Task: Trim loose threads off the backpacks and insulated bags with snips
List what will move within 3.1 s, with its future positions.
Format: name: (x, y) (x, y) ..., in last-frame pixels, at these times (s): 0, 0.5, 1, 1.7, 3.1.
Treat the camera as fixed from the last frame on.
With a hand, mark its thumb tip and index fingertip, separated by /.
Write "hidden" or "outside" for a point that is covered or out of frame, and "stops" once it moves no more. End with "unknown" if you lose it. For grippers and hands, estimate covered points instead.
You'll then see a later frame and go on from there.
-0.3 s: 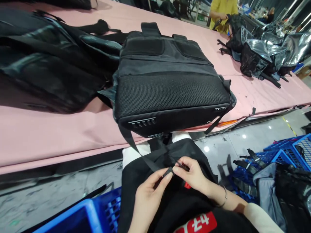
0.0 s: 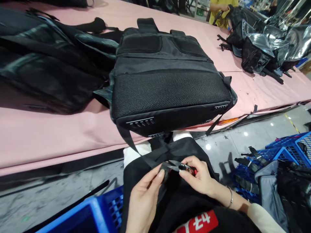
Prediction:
black thread snips with red tag: (181, 167) (179, 167) (186, 166) (185, 156) (185, 168)
left hand: (165, 172)/(163, 164) (166, 172)/(164, 165) (171, 171)/(168, 166) (169, 171)/(167, 170) (170, 172)/(168, 172)
right hand: (180, 173)/(181, 167) (179, 173)/(178, 168) (177, 180)/(180, 162) (181, 164)/(182, 157) (186, 175)/(185, 167)

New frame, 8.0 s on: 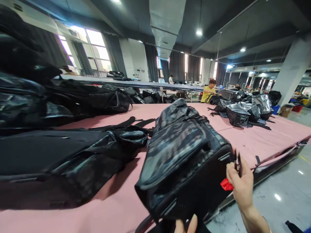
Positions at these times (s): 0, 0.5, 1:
black and camouflage backpack: hidden (180, 190) (185, 198)
black thread snips with red tag: hidden (205, 194) (206, 186)

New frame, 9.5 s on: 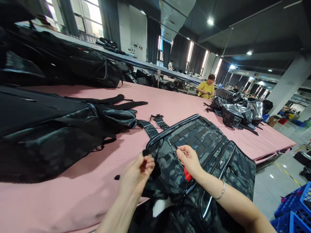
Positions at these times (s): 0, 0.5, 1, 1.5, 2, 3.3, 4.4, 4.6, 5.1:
black thread snips with red tag: (177, 158) (174, 165) (167, 161) (163, 162) (160, 167) (175, 159) (172, 157) stops
left hand: (150, 153)/(148, 159) (150, 172)/(150, 170) (149, 176)/(144, 181) (151, 177)/(146, 182) (137, 182)/(130, 186) (135, 179)/(130, 183) (167, 167)/(164, 170) (168, 167)/(167, 171) (163, 161)/(161, 163)

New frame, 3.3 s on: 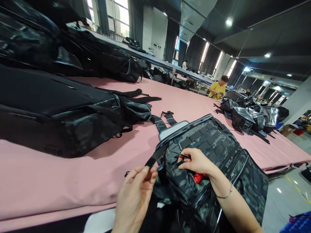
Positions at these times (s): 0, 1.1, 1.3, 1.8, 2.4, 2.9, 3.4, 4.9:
black thread snips with red tag: (185, 155) (183, 153) (182, 152) (183, 152) (187, 150) (189, 158) (187, 160) (164, 164)
left hand: (149, 168)/(145, 171) (178, 162)/(175, 164) (178, 162)/(177, 165) (174, 156)/(172, 157) (172, 154)/(170, 159) (176, 158)/(175, 162) (173, 156)/(173, 159) (156, 162)/(158, 165)
right hand: (179, 169)/(179, 164) (177, 167)/(179, 160) (177, 167)/(179, 161) (177, 166)/(179, 160) (185, 152)/(186, 151) (189, 161)/(190, 159) (186, 164)/(187, 162) (164, 169)/(167, 165)

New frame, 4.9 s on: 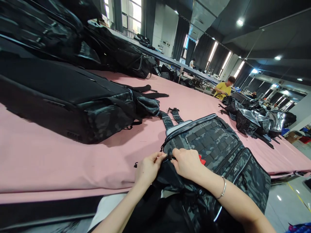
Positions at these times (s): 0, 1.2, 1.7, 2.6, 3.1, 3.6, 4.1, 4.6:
black and camouflage backpack: (214, 168) (209, 166) (195, 175) (192, 183) (199, 182) (201, 181) (204, 178) (205, 178)
black thread snips with red tag: (172, 156) (275, 228) (266, 183) (195, 135) (197, 135) (196, 135) (202, 135) (181, 124)
left hand: (165, 154)/(165, 158) (173, 143)/(169, 145) unknown
right hand: (173, 161)/(175, 158) (274, 231)/(269, 230) (268, 181)/(263, 184) (191, 136)/(195, 137) (195, 135)/(198, 138) (195, 138)/(198, 139) (199, 137)/(200, 140) (182, 129)/(182, 125)

